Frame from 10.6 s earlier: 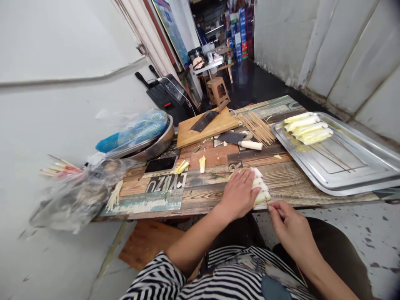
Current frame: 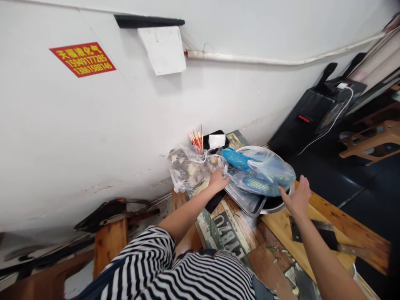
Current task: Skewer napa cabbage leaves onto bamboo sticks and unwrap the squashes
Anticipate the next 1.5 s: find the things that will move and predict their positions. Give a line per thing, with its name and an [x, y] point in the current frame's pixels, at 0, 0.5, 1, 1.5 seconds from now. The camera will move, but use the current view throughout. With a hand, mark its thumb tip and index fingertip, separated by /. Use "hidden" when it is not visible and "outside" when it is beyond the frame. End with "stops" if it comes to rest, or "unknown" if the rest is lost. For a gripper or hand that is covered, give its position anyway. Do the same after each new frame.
left hand: [230, 177]/[224, 167] [235, 187]/[236, 188] [232, 170]/[241, 161] [234, 172]/[245, 159]
right hand: [279, 184]/[299, 175] [302, 181]/[299, 178] [306, 190]/[302, 186] [281, 231]/[285, 218]

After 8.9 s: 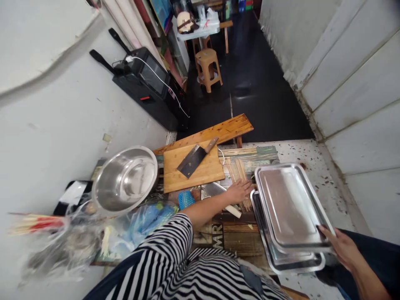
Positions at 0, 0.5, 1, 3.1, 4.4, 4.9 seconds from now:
clear plastic bag of netted squashes: [141, 227] [141, 227] [141, 245] [118, 276] [141, 250] [130, 262]
pile of bamboo skewers: [239, 182] [237, 182] [219, 198] stops
pale green squash: hidden hidden hidden [185, 236] [227, 230] [223, 232]
blue foam net sleeve: hidden hidden hidden [184, 233] [227, 227] [223, 229]
left hand: [249, 198]/[254, 188] [241, 195]/[246, 187] [139, 251]/[118, 232] [177, 271]/[163, 224] [161, 242]/[160, 228] [159, 259]/[159, 242]

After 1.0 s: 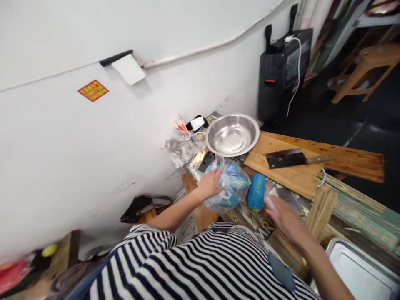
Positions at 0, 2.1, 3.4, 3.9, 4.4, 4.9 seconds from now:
clear plastic bag of netted squashes: [226, 183] [218, 187] [219, 185] [216, 186] [216, 195] [216, 195]
pale green squash: hidden [281, 210] [300, 241] [297, 239] [287, 215] [279, 191]
blue foam net sleeve: hidden [282, 208] [302, 240] [299, 238] [288, 213] [279, 189]
left hand: [224, 185]/[221, 164] [279, 227]/[268, 187] [224, 191]/[227, 183] [221, 200]/[225, 190] [288, 244]/[280, 189] [285, 203]/[290, 187]
right hand: [260, 203]/[258, 192] [285, 203]/[296, 198] [304, 230]/[311, 225] [301, 227]/[307, 222] [294, 210]/[306, 195] [267, 219]/[269, 215]

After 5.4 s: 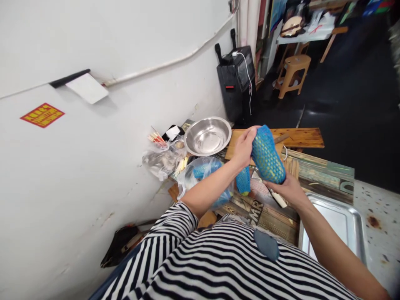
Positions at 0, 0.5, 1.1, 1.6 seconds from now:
pale green squash: [268, 156] [282, 159] [277, 195] [265, 196]
blue foam net sleeve: [267, 154] [281, 157] [255, 155] [221, 184]
left hand: [254, 127]/[259, 127] [270, 117]/[273, 125] [265, 87]/[273, 106] [236, 160]/[236, 155]
right hand: [262, 180]/[268, 170] [272, 184]/[288, 160] [290, 208]/[281, 212] [265, 206]/[270, 204]

